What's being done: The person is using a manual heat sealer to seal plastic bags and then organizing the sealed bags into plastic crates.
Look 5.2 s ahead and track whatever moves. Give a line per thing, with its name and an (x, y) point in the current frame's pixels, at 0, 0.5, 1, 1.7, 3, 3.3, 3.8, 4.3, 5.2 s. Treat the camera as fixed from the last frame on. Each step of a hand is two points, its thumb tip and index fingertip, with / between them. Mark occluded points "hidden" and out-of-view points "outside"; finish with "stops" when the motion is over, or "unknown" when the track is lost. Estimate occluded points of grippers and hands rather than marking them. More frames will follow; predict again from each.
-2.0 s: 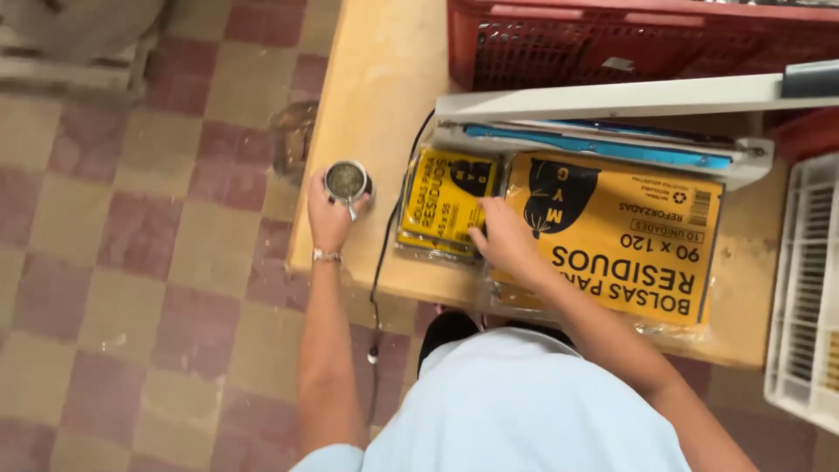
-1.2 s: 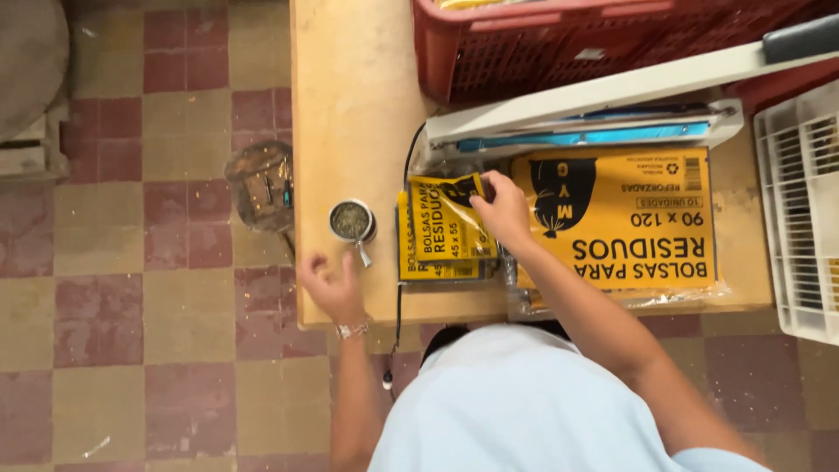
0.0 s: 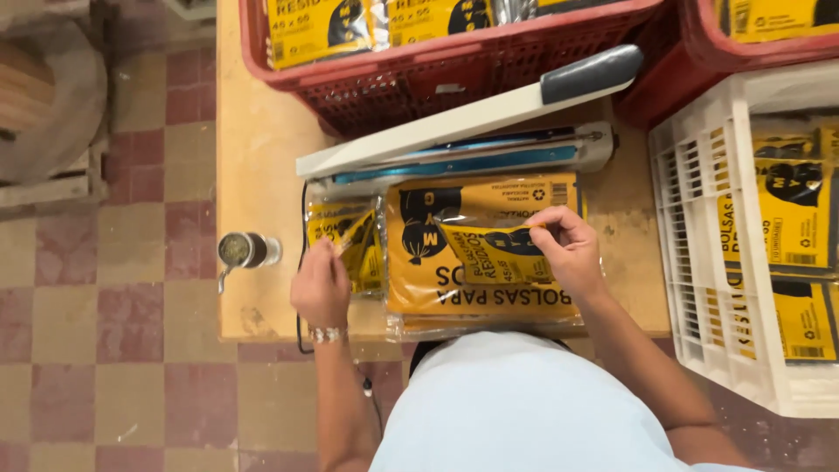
small yellow pack of trash bags: (498, 253) (506, 223) (543, 263) (502, 287) (513, 257) (506, 209) (502, 195) (499, 195) (483, 180)
small yellow pack of trash bags: (357, 244) (422, 233) (448, 266) (421, 282) (427, 247) (411, 215) (406, 208) stops
left hand: (331, 253)/(332, 247) (380, 194)/(376, 196) (405, 230)/(402, 230) (458, 285)/(466, 258) (384, 213)/(387, 216) (361, 189)/(364, 190) stops
right hand: (529, 228)/(529, 223) (540, 177)/(541, 172) (609, 239)/(623, 240) (545, 260)/(551, 260) (551, 222)/(570, 193) (551, 169)/(571, 145) (541, 160)/(560, 139) (478, 213)/(494, 165) (479, 95)/(492, 101)

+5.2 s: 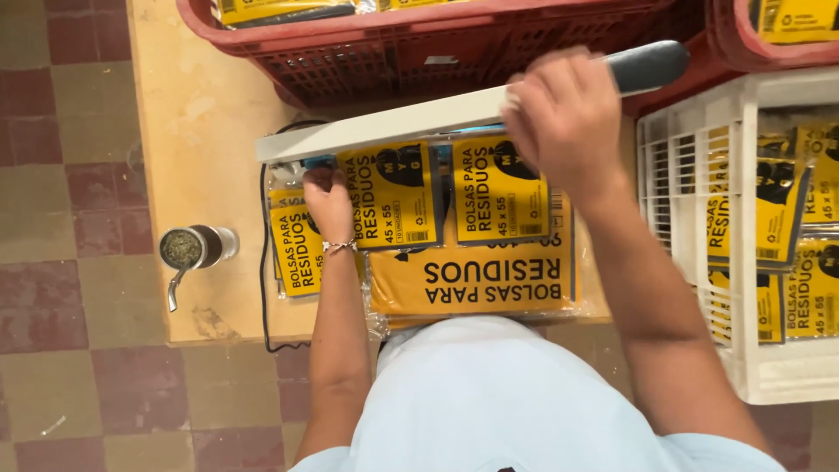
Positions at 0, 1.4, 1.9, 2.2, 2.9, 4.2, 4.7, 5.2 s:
white heat sealer with black-handled lever: (469, 111) (436, 130) (433, 128) (441, 130) (448, 134) (439, 134) (432, 135) (462, 123)
left hand: (340, 173)/(334, 172) (519, 243)/(519, 191) (513, 241)/(518, 194) (418, 214)/(396, 199) (369, 198)/(344, 192) (364, 211)/(344, 200) (367, 199)/(356, 194) (371, 216)/(348, 194)
right hand: (504, 90)/(515, 96) (524, 85)/(533, 91) (496, 92)/(521, 104) (479, 110)/(521, 93) (483, 118)/(527, 111) (476, 121)/(521, 103) (481, 120)/(517, 106) (498, 192)/(542, 172)

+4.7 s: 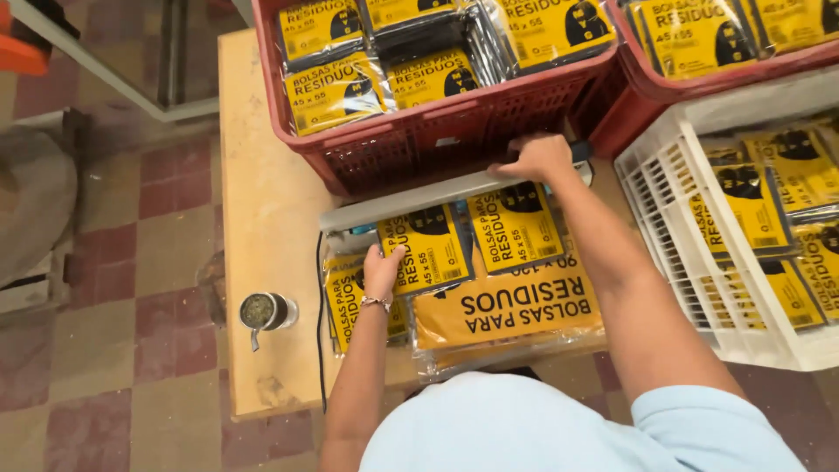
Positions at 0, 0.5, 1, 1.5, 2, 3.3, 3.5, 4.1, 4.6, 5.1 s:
white heat sealer with black-handled lever: (454, 190) (478, 162) stops
small yellow pack of trash bags: (515, 226) (513, 227) (512, 260) outside hidden hidden hidden hidden hidden hidden
small yellow pack of trash bags: (425, 249) (429, 250) (473, 259) (837, 223) hidden hidden hidden hidden hidden hidden
small yellow pack of trash bags: (363, 302) (363, 302) (363, 302) (363, 302) (363, 302) (375, 296) (366, 282) (500, 279) (519, 237) (517, 232)
small yellow pack of trash bags: hidden hidden hidden hidden hidden hidden hidden (475, 287) (446, 260) (432, 251)
left hand: (408, 248)/(398, 249) (414, 256)/(392, 246) (452, 267)/(447, 260) (592, 261)/(593, 228) (537, 272)/(529, 258) (350, 286)/(339, 283) (350, 301)/(337, 297) (445, 263)/(440, 256) (398, 241)/(401, 240) (384, 231)/(384, 233)
right hand: (490, 170)/(516, 161) (515, 223)/(548, 206) (527, 256)/(531, 245) outside outside (407, 300)/(404, 282) (412, 287)/(409, 256) (533, 239)/(526, 241) (539, 189)/(532, 199) (480, 254)/(482, 214)

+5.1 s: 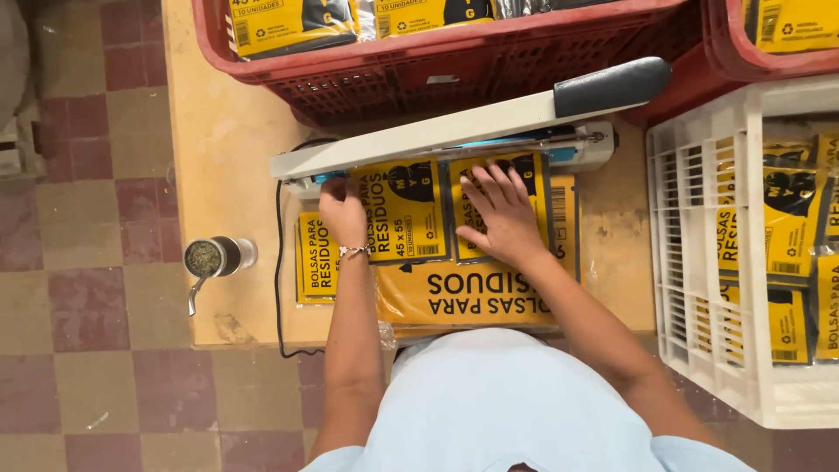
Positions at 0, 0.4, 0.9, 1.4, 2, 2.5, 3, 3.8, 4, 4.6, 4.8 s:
white heat sealer with black-handled lever: (467, 127) (467, 127) (467, 127) (467, 127) (467, 127) (467, 127) (467, 127) (448, 136) (438, 145) stops
small yellow pack of trash bags: (498, 207) (500, 206) (498, 209) (514, 252) (494, 220) (489, 202) stops
left hand: (346, 181)/(347, 182) (346, 181)/(345, 183) (458, 202)/(451, 188) (469, 213)/(473, 210) (451, 182)/(445, 178) (461, 181)/(445, 167) (486, 225)/(454, 180) (517, 237)/(498, 189) (511, 216)/(491, 176) (503, 201)/(488, 175) (511, 197)/(496, 160)
right hand: (450, 228)/(461, 181) (458, 218)/(474, 169) (530, 186)/(558, 165) (558, 250)/(561, 233) (538, 174)/(545, 174) (536, 157)/(544, 156) (530, 154)/(527, 146) (512, 90)/(524, 90) (517, 116)/(535, 113) (511, 106)/(515, 99) (512, 100)/(529, 106)

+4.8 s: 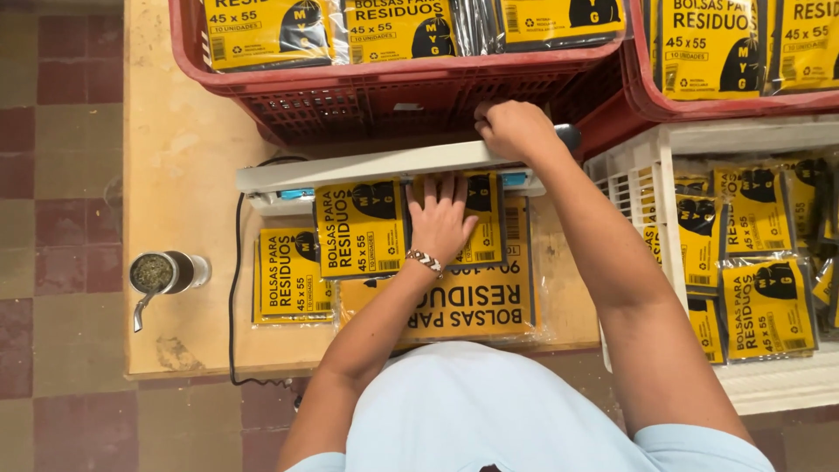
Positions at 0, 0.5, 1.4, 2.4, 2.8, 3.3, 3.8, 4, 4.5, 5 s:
white heat sealer with black-handled lever: (406, 161) (402, 166) (412, 168) (412, 169) (411, 172) (431, 153) stops
small yellow pack of trash bags: (456, 219) (457, 219) (461, 221) (461, 221) (461, 221) (461, 221) (449, 257) (484, 290) outside outside
small yellow pack of trash bags: (361, 228) (361, 228) (369, 231) (370, 232) (368, 234) (362, 230) (383, 257) (441, 277) outside outside
left hand: (477, 215)/(463, 181) (480, 240)/(457, 203) (339, 224)/(310, 220) (340, 228)/(336, 221) (342, 227)/(334, 221) (337, 228)/(316, 213) (367, 258)/(347, 231) (412, 269)/(405, 246) (535, 271)/(537, 250) (485, 280)/(485, 269)
right hand: (479, 126)/(492, 133) (476, 135)/(477, 131) (458, 160)/(488, 145) (451, 160)/(483, 143) (449, 167)/(480, 143) (483, 189)/(500, 207) (456, 262)/(458, 241) (541, 306)/(495, 269) outside outside

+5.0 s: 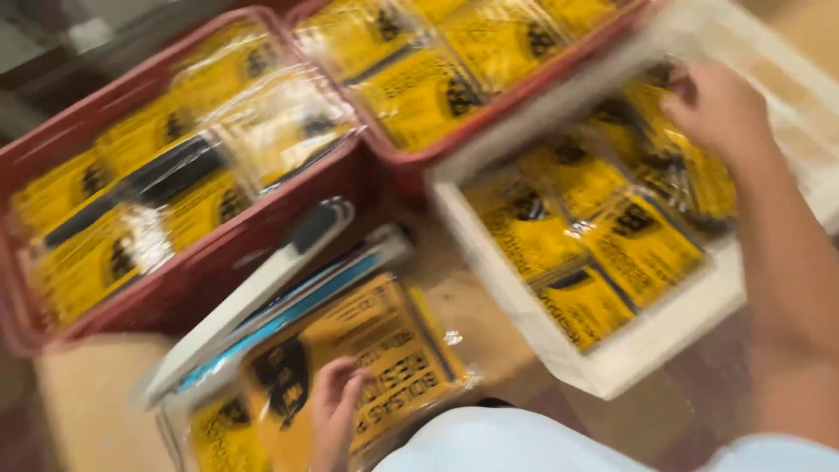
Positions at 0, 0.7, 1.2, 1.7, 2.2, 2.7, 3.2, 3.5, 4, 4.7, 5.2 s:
white heat sealer with black-handled lever: (243, 302) (243, 302) (243, 302) (243, 302) (243, 302) (243, 302) (243, 302) (243, 302) (243, 302) (255, 295) (283, 305)
small yellow pack of trash bags: (229, 430) (239, 441) outside (272, 471) (348, 438) (284, 377) (281, 373) (280, 371) (282, 369) (279, 370) (291, 369)
small yellow pack of trash bags: hidden hidden hidden (281, 411) (348, 375) (356, 325) (352, 323) (347, 324) (351, 320) (332, 326) (332, 326)
left hand: (358, 376)/(356, 365) (220, 448)/outside outside outside (321, 427)/(314, 412) (229, 373)/(231, 368) (225, 372)/(220, 373) (222, 374)/(217, 377) (224, 372)/(218, 378) (221, 373)/(216, 376) (235, 371)/(227, 375)
right hand: (670, 103)/(676, 89) outside/(251, 467) (228, 438)/(210, 414) (280, 427)/(266, 409) (359, 364)/(359, 358) (353, 294)/(353, 283) (358, 289)/(360, 259) (313, 365)/(303, 321) (314, 347)/(306, 306) (256, 243)/(278, 233) (315, 246)/(335, 239)

